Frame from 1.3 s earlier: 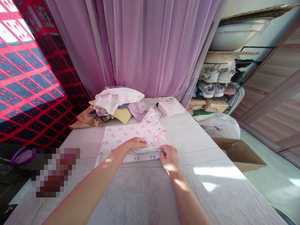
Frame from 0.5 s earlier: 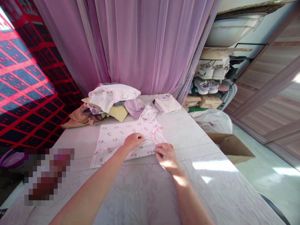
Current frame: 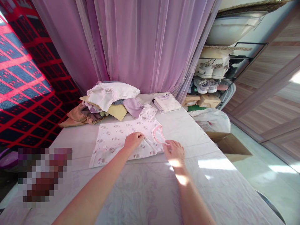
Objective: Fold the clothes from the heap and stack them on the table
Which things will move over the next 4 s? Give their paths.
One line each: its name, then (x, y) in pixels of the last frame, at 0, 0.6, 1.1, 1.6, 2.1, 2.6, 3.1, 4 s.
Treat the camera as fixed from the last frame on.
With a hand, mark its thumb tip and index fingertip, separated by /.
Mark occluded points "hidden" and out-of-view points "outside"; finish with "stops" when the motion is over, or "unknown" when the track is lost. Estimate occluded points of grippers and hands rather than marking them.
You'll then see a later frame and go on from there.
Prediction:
left hand: (144, 136)/(143, 138) (143, 134)/(141, 138) (142, 131)/(141, 133) (127, 143)/(126, 143) (121, 145)/(120, 145) (107, 146)/(104, 148) (108, 151)/(103, 152) (130, 154)/(132, 146)
right hand: (164, 145)/(164, 144) (167, 145)/(165, 144) (152, 148)/(150, 143) (148, 146)/(145, 140) (141, 149)/(140, 140) (141, 147)/(140, 140) (142, 148)/(140, 141) (140, 152)/(139, 141)

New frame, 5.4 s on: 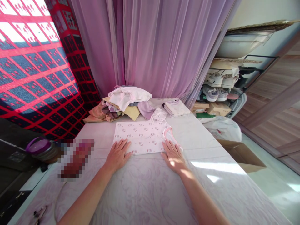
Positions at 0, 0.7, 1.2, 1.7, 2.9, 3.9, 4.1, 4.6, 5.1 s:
left hand: (132, 152)/(130, 143) (130, 151)/(131, 142) (131, 151)/(130, 142) (132, 152)/(131, 142) (137, 158)/(142, 151) (144, 165)/(146, 151) (144, 165)/(146, 151) (139, 162)/(139, 149) (137, 161)/(137, 148)
right hand: (162, 153)/(162, 144) (169, 153)/(169, 145) (166, 153)/(163, 146) (144, 150)/(143, 152) (156, 151)/(153, 150) (150, 150)/(152, 153) (154, 150)/(156, 153) (155, 154)/(153, 147) (156, 160)/(153, 149)

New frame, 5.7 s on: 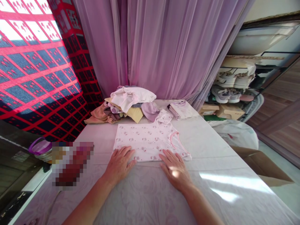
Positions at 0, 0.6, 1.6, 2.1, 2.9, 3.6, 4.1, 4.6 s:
white patterned long-sleeve shirt with pink collar: (147, 141) (146, 143) (146, 145) (145, 146) (147, 146) stops
left hand: (134, 160)/(135, 151) (118, 126)/(122, 123) (117, 136)/(121, 136) (115, 137)/(121, 137) (131, 138)/(132, 132) (130, 137)/(130, 138) (132, 137)/(133, 134) unknown
right hand: (162, 164)/(159, 156) (172, 117)/(172, 117) (176, 142)/(173, 139) (178, 154)/(172, 150) (173, 125)/(174, 126) (174, 130)/(175, 127) (175, 130)/(177, 126) (157, 139)/(154, 134)

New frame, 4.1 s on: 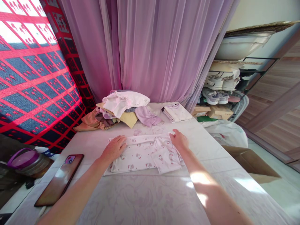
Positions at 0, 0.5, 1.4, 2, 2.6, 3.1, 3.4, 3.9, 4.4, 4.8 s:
right hand: (170, 134)/(171, 130) (152, 144)/(149, 140) (180, 137)/(172, 137) (179, 138)/(171, 138) (168, 145)/(165, 143) (163, 133)/(161, 129) (165, 131)/(164, 129) (167, 135)/(166, 132) (163, 138)/(159, 134) (154, 151)/(152, 144)

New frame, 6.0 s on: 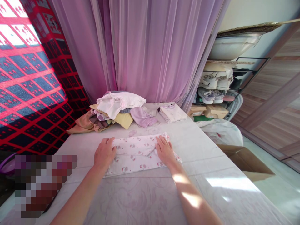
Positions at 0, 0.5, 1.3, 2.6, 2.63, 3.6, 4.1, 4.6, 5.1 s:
left hand: (115, 146)/(116, 139) (152, 160)/(153, 152) (138, 148)/(135, 140) (124, 148)/(121, 140) stops
right hand: (158, 144)/(157, 138) (166, 134)/(166, 131) (147, 147)/(146, 140) (165, 131)/(166, 134) (165, 132)/(166, 134) (160, 138)/(162, 132) (153, 141)/(153, 135) (159, 139)/(161, 134) (147, 151)/(148, 143)

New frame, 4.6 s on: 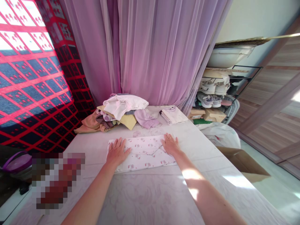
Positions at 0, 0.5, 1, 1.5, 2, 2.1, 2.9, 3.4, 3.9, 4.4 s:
right hand: (161, 139)/(163, 135) (151, 150)/(151, 143) (154, 150)/(155, 142) (155, 150)/(155, 143) (151, 149)/(151, 141) (147, 147)/(147, 140) (172, 138)/(169, 137) (168, 135)/(168, 137) (167, 136)/(165, 135) (157, 146)/(156, 146)

